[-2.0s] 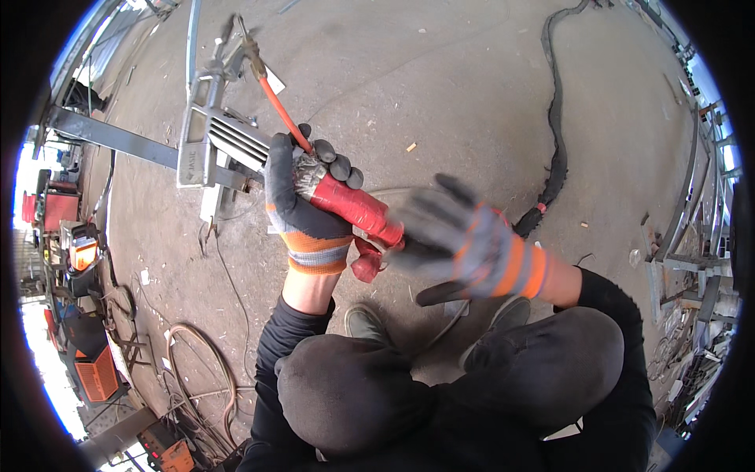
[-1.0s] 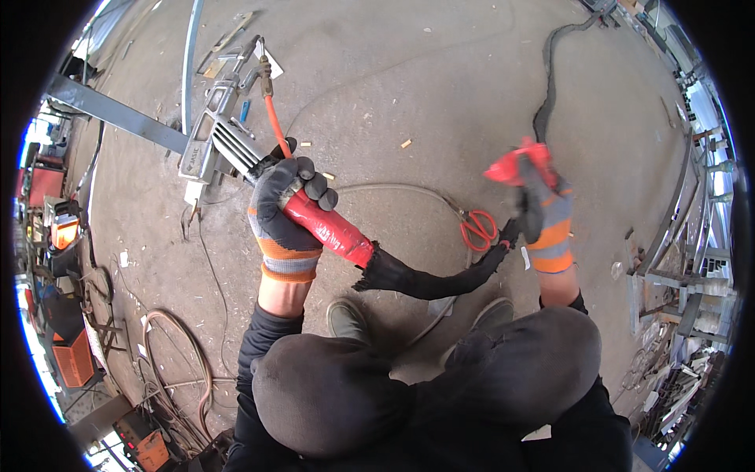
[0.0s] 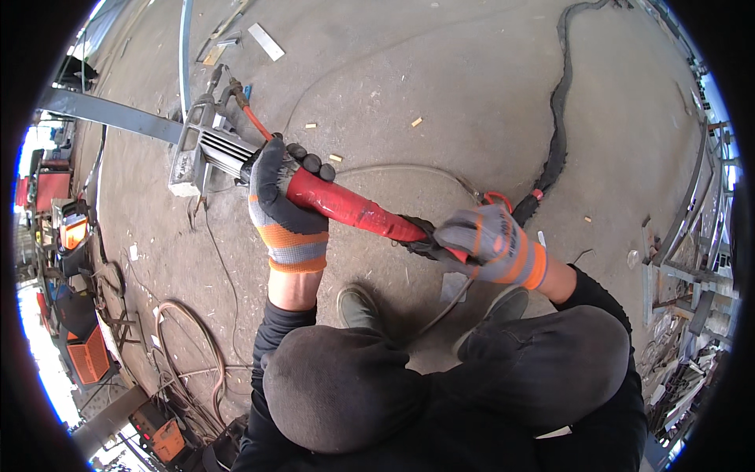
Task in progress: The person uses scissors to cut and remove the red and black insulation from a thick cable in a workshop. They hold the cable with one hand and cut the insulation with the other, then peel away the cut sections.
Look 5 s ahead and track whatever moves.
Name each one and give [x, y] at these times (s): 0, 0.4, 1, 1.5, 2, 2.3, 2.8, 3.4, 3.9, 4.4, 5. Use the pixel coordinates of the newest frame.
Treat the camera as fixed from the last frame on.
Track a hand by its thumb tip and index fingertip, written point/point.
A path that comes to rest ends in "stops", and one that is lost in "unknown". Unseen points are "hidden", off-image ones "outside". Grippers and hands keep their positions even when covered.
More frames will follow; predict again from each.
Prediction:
red-handled scissors: [495, 201] [495, 201] [495, 201] [495, 201] [495, 201] [495, 201] [478, 210] [550, 253] [587, 288] [571, 262] [580, 257]
thick black-sleeved cable: [544, 183] [553, 171] [529, 208] [521, 210] [534, 199] [534, 199] [534, 199] [534, 199] [533, 204] [560, 208] [566, 202]
metal welding gun with red-taped handle: [252, 165] [268, 159] [316, 244] [306, 267] [456, 270] stops
crumpled wad of red tape: [458, 251] [517, 206] [583, 272] [592, 229] [600, 240] [605, 245] stops
short band of red tape: [537, 195] [537, 195] [537, 195] [537, 195] [537, 195] [537, 195] [537, 195] [537, 195] [539, 196] [565, 194] [571, 188]
left hand: [272, 146]/[280, 141] [281, 160]/[292, 141] [280, 253]/[286, 236] [290, 271]/[300, 270] [292, 274]/[291, 292] [394, 239]/[381, 230] [474, 304]/[465, 276] [525, 242]/[526, 236] [531, 212]/[519, 192] [554, 210]/[552, 207] [560, 209]/[560, 197]
right hand: [445, 263]/[434, 239] [502, 225]/[501, 196] [571, 281]/[582, 251] [595, 236]/[596, 219] [579, 227]/[591, 209] [568, 204]/[570, 189] [477, 217]/[475, 192] [584, 267]/[574, 244] [580, 299]/[578, 270] [571, 264]/[558, 251] [579, 263]/[564, 251]

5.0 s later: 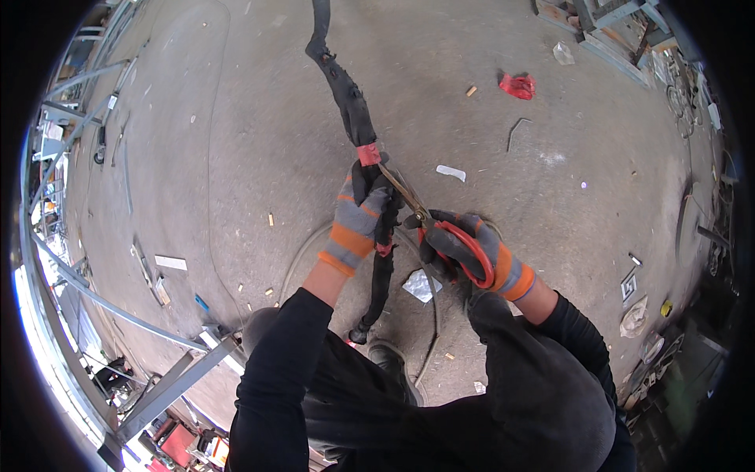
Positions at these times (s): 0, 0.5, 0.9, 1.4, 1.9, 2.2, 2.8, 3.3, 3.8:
red-handled scissors: [433, 224] [427, 231] [422, 231] [448, 237] [434, 229] [436, 226] [439, 227] [452, 224] [445, 227]
thick black-sleeved cable: [375, 177] [374, 176] [374, 176] [367, 175] [373, 168] [378, 168] [386, 168] [393, 164] [389, 162]
short band of red tape: [368, 155] [370, 154] [369, 152] [361, 148] [373, 148] [378, 145] [383, 144] [392, 138] [385, 137]
left hand: [386, 181]/[383, 160] [392, 188]/[384, 160] [398, 194]/[386, 159] [376, 181]/[385, 157] [392, 182]/[389, 167] [396, 181]/[393, 169] [408, 189]/[398, 171] [418, 190]/[407, 165] [420, 203]/[398, 161]
right hand: [433, 237]/[421, 226] [431, 241]/[418, 218] [411, 252]/[406, 215] [450, 255]/[431, 229] [440, 245]/[425, 235] [435, 248]/[424, 225] [426, 250]/[422, 229] [454, 268]/[445, 245] [432, 236]/[430, 209]

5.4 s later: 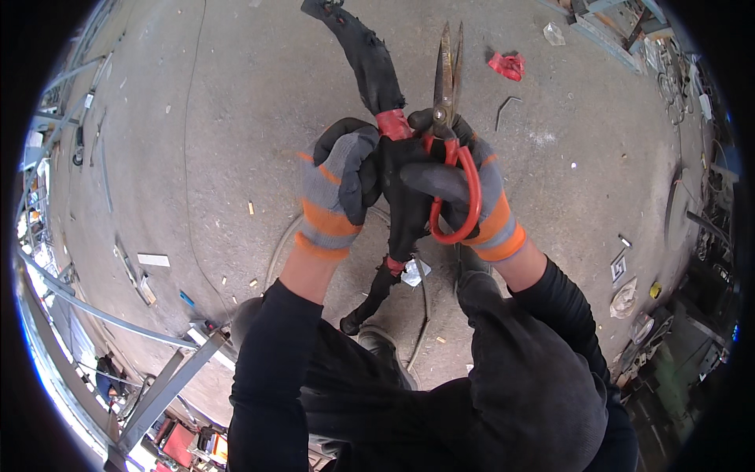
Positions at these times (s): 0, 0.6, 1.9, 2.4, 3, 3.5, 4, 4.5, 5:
red-handled scissors: [446, 135] [529, 180] [481, 214] [475, 203] [507, 169] [490, 214] [489, 208] [483, 208] [479, 201]
thick black-sleeved cable: [401, 163] [399, 134] [433, 138] [425, 132] [456, 151] [404, 135] [431, 146] stops
short band of red tape: [394, 124] [381, 101] [423, 104] [415, 99] [450, 123] [393, 106] [428, 118] [426, 114] [428, 110]
left hand: [374, 140]/[378, 135] [381, 132]/[444, 140] [453, 185]/[439, 135] [458, 190]/[439, 136] [461, 201]/[446, 151] [420, 173]/[410, 137] [443, 189]/[425, 140] [447, 189]/[430, 139] [455, 187]/[437, 139]
right hand: [412, 179]/[416, 123] [480, 227]/[493, 154] [459, 244]/[465, 197] [455, 226]/[458, 193] [480, 179]/[482, 144] [479, 254]/[467, 215] [481, 232]/[467, 207] [469, 231]/[462, 206] [460, 223]/[458, 204]

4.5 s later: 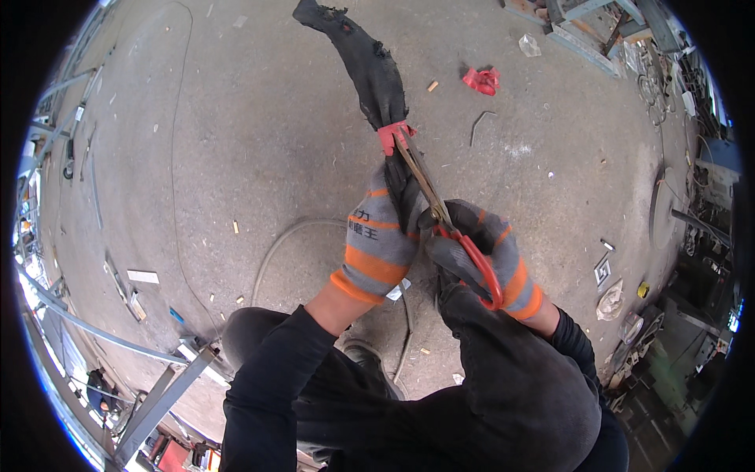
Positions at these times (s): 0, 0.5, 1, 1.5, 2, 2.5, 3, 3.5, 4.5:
red-handled scissors: [446, 227] [441, 219] [444, 214] [440, 214] [491, 194] [437, 170] [440, 172] [469, 143] [417, 117]
thick black-sleeved cable: [399, 168] [402, 164] [402, 167] [403, 167] [391, 158] [388, 174] [395, 179] [374, 174] [352, 170]
short band of red tape: [394, 137] [397, 133] [397, 137] [397, 137] [385, 130] [383, 140] [389, 147] [362, 144] [362, 157]
left hand: [416, 208]/[399, 161] [424, 206]/[405, 161] [421, 209]/[404, 166] [422, 207]/[407, 168] [404, 192]/[401, 171] [368, 153]/[364, 147] [367, 158]/[368, 154] [347, 171]/[386, 177] [346, 180]/[358, 180]
right hand: [432, 249]/[427, 226] [424, 241]/[424, 223] [435, 243]/[431, 225] [427, 235]/[422, 220] [459, 217]/[463, 181] [402, 208]/[413, 159] [408, 217]/[413, 165] [430, 161]/[440, 127] [404, 171]/[402, 117]

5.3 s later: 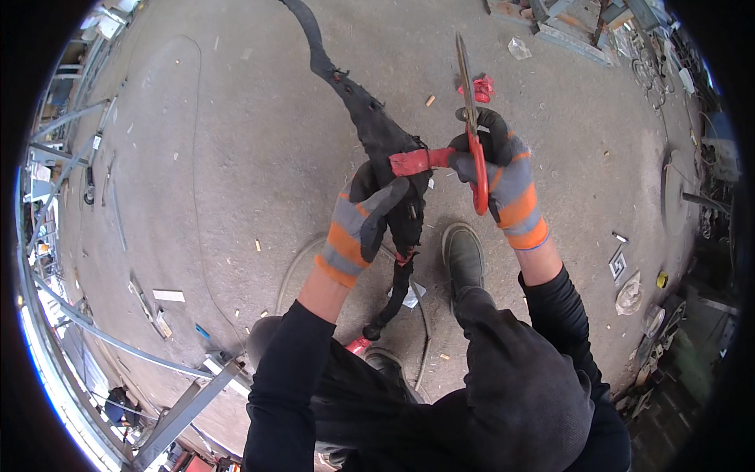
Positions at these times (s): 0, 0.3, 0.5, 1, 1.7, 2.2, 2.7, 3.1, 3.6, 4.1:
red-handled scissors: [472, 130] [440, 174] [451, 148] [469, 160] [491, 175] [491, 175] [491, 175] [491, 175] [490, 178] [480, 253]
thick black-sleeved cable: [403, 179] [373, 179] [357, 185] [342, 192] [341, 206] [362, 180] [390, 178] [424, 165] [431, 151] [393, 172]
short band of red tape: [419, 160] [376, 161] [349, 164] [329, 174] outside [516, 130] [540, 110] [450, 73] [449, 85] [449, 85]
left hand: [402, 192]/[404, 166] [371, 186]/[376, 161] [347, 187]/[358, 163] [341, 198]/[350, 179] [357, 221]/[356, 197] [358, 203]/[360, 172] [402, 217]/[402, 197] [419, 258]/[414, 236] [420, 289]/[410, 269] [381, 228]/[423, 237]
right hand: [451, 156]/[464, 113] [444, 178]/[436, 132] [453, 169]/[450, 138] [390, 181]/[369, 156] [440, 7]/outside [528, 134]/[528, 114] [541, 101]/[536, 90] [500, 92]/[493, 67] [489, 201]/[499, 168] [469, 288]/[462, 257]

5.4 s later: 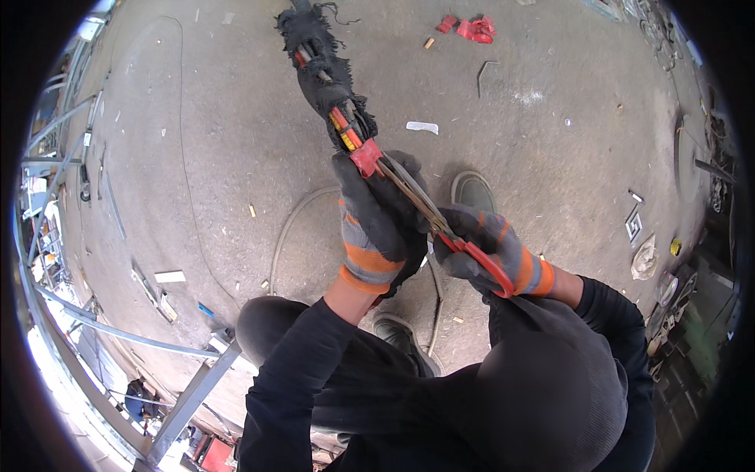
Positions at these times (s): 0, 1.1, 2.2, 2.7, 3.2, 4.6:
red-handled scissors: [446, 234] [462, 224] [513, 215] [542, 176] [490, 183] [504, 241]
thick black-sleeved cable: [333, 100] [344, 83] [323, 90] [403, 89] [406, 93] [439, 98]
left hand: [330, 162]/[402, 167] [345, 153]/[414, 173] [325, 161]/[400, 158] [450, 185]/[451, 174] [449, 197]/[433, 175] [462, 190]/[455, 160]
right hand: [447, 268]/[431, 219] [458, 269]/[440, 229] [500, 236]/[487, 194] [523, 210]/[518, 168] [467, 219]/[469, 157] [502, 283]/[495, 231]

